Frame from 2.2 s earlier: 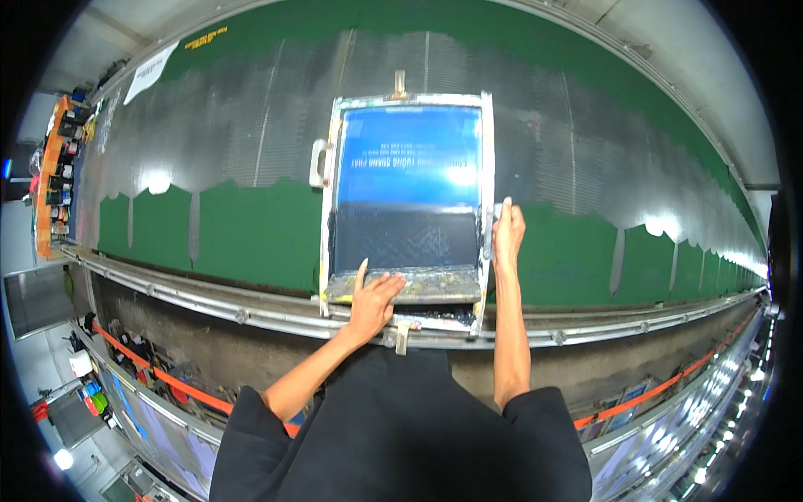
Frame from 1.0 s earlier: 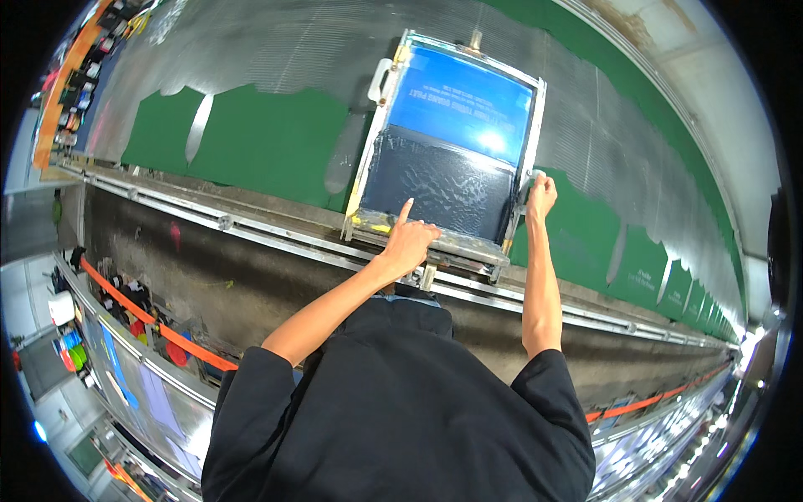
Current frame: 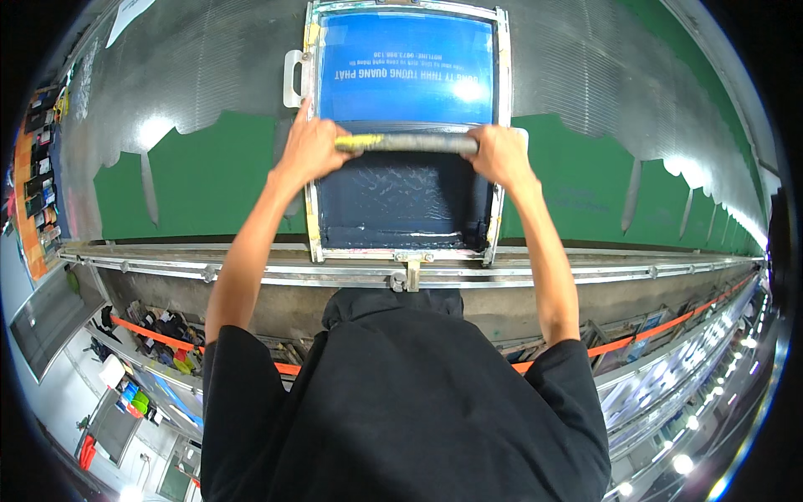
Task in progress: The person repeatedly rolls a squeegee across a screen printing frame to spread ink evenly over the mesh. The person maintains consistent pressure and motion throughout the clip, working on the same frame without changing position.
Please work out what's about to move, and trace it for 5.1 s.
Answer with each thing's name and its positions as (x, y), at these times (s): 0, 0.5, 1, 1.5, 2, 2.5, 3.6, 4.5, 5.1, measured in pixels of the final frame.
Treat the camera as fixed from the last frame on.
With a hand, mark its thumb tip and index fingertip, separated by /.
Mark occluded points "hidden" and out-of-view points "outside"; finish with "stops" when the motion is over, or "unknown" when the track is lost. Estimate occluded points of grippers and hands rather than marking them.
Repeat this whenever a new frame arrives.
metal screen printing frame with blue mesh: (406, 128) (406, 128) (406, 128) (406, 128) (406, 128) (399, 128) (219, 137) (207, 87) (196, 87)
ink-stained squeegee with yellow patch: (406, 143) (406, 136) (403, 233) (403, 210) (411, 134) (398, 260) (219, 234) (174, 237) (166, 253)
left hand: (356, 155)/(351, 142) (349, 143)/(350, 127) (347, 240)/(346, 222) (404, 223)/(402, 199) (401, 143)/(406, 127) (377, 275)/(395, 249) (200, 245)/(208, 228) (174, 237)/(167, 233) (167, 247)/(159, 232)
right hand: (471, 154)/(472, 148) (474, 143)/(469, 134) (459, 236)/(458, 228) (412, 204)/(419, 197) (527, 128)/(526, 128) (545, 115)/(539, 133) (287, 115)/(294, 117) (245, 155)/(254, 137) (233, 157)/(242, 139)

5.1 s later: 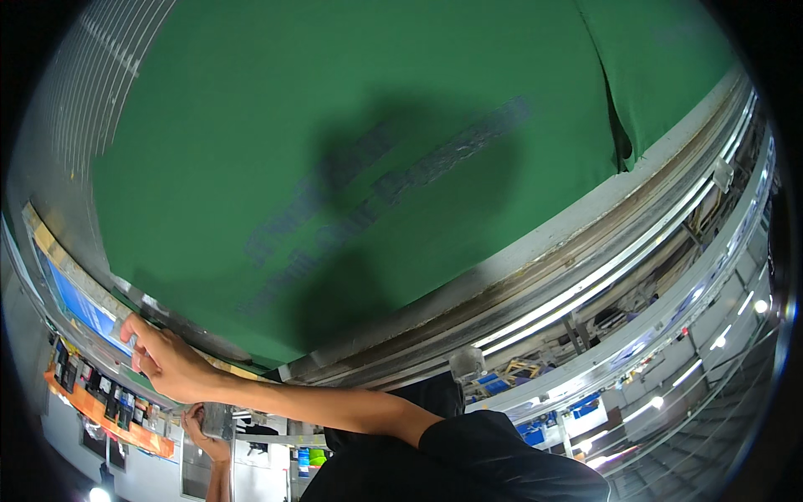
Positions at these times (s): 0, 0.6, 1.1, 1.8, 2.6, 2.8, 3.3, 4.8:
metal screen printing frame with blue mesh: (80, 305) (81, 311) (95, 320) (143, 328) (134, 343) stops
ink-stained squeegee with yellow patch: (215, 420) (216, 423) (225, 420) (228, 386) (227, 378) (212, 377) (150, 344) (141, 339)
left hand: (209, 419)/(195, 408) (211, 424)/(196, 411) (216, 423)/(197, 409) (228, 404)/(212, 394) (222, 387)/(210, 377) (205, 386)/(199, 376) (152, 360)/(144, 349) (147, 349)/(138, 336)
right hand: (145, 356)/(129, 335) (141, 358)/(130, 337) (144, 353)/(132, 333) (115, 311)/(122, 295) (254, 376)/(230, 365) (231, 371)/(217, 361) (155, 328)/(145, 319) (123, 347)/(120, 312)

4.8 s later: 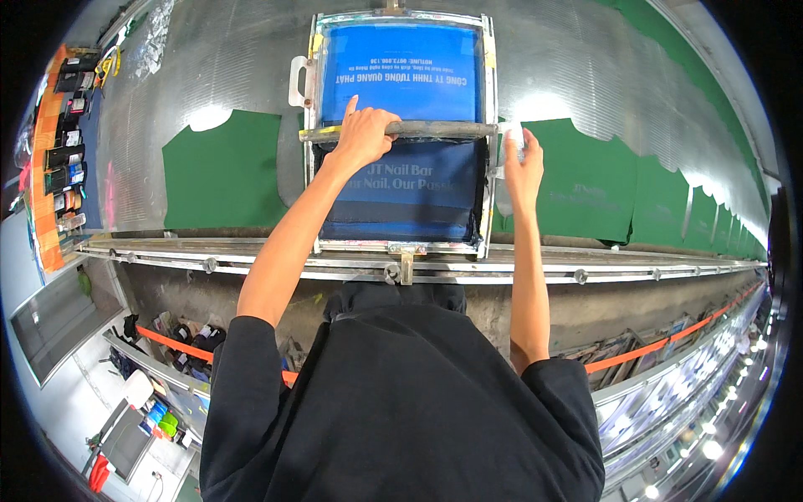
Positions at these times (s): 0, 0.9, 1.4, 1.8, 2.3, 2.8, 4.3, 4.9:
metal screen printing frame with blue mesh: (400, 128) (278, 126) (239, 137) (207, 149) stops
ink-stained squeegee with yellow patch: (401, 131) (275, 229) (220, 229) (225, 225) (211, 152) (215, 178) (211, 155) (218, 220)
left hand: (385, 138)/(398, 127) (257, 245)/(272, 222) (209, 239)/(217, 221) (192, 235)/(199, 218) (186, 164)/(190, 156) (185, 189)/(194, 176) (201, 164)/(206, 152) (208, 227)/(214, 215)
right hand: (502, 133)/(514, 130) (373, 107)/(373, 118) (300, 117)/(307, 124) (230, 216)/(243, 186) (247, 147)/(246, 139) (256, 175)/(247, 165) (272, 112)/(292, 123) (252, 107)/(282, 114)

